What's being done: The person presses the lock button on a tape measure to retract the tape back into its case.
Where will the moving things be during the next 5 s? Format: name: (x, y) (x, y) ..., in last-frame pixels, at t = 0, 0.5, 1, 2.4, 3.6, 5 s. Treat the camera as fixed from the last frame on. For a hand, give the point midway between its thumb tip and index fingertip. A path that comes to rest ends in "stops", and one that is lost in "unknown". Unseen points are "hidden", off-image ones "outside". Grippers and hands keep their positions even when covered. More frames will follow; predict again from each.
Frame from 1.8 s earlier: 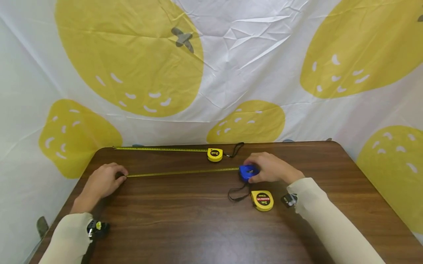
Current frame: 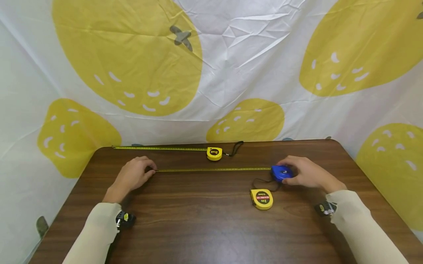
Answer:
blue tape measure: (282, 173) (289, 174) (292, 175) (292, 176) (298, 166) (305, 159)
left hand: (160, 168) (167, 169) (169, 169) (170, 169) (165, 157) (157, 151)
right hand: (277, 172) (285, 172) (284, 174) (281, 176) (286, 166) (292, 162)

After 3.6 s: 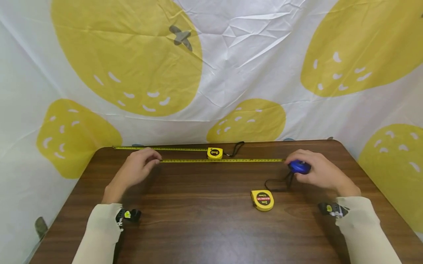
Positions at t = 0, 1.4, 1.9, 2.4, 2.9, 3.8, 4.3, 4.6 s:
blue tape measure: (299, 166) (307, 160) (306, 161) (302, 162) (300, 161) (295, 163) (291, 164) (290, 165)
left hand: (166, 158) (157, 152) (159, 153) (165, 155) (166, 156) (169, 156) (173, 158) (176, 159)
right hand: (287, 167) (294, 163) (293, 167) (292, 169) (290, 168) (284, 162) (281, 164) (278, 164)

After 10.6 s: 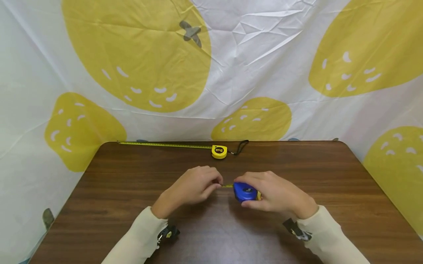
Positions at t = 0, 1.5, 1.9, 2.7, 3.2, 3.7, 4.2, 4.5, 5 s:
blue tape measure: (245, 191) (241, 195) (240, 196) (238, 197) (237, 197) (235, 201) (234, 204) stops
right hand: (238, 189) (235, 192) (235, 193) (233, 194) (232, 194) (231, 197) (230, 200) stops

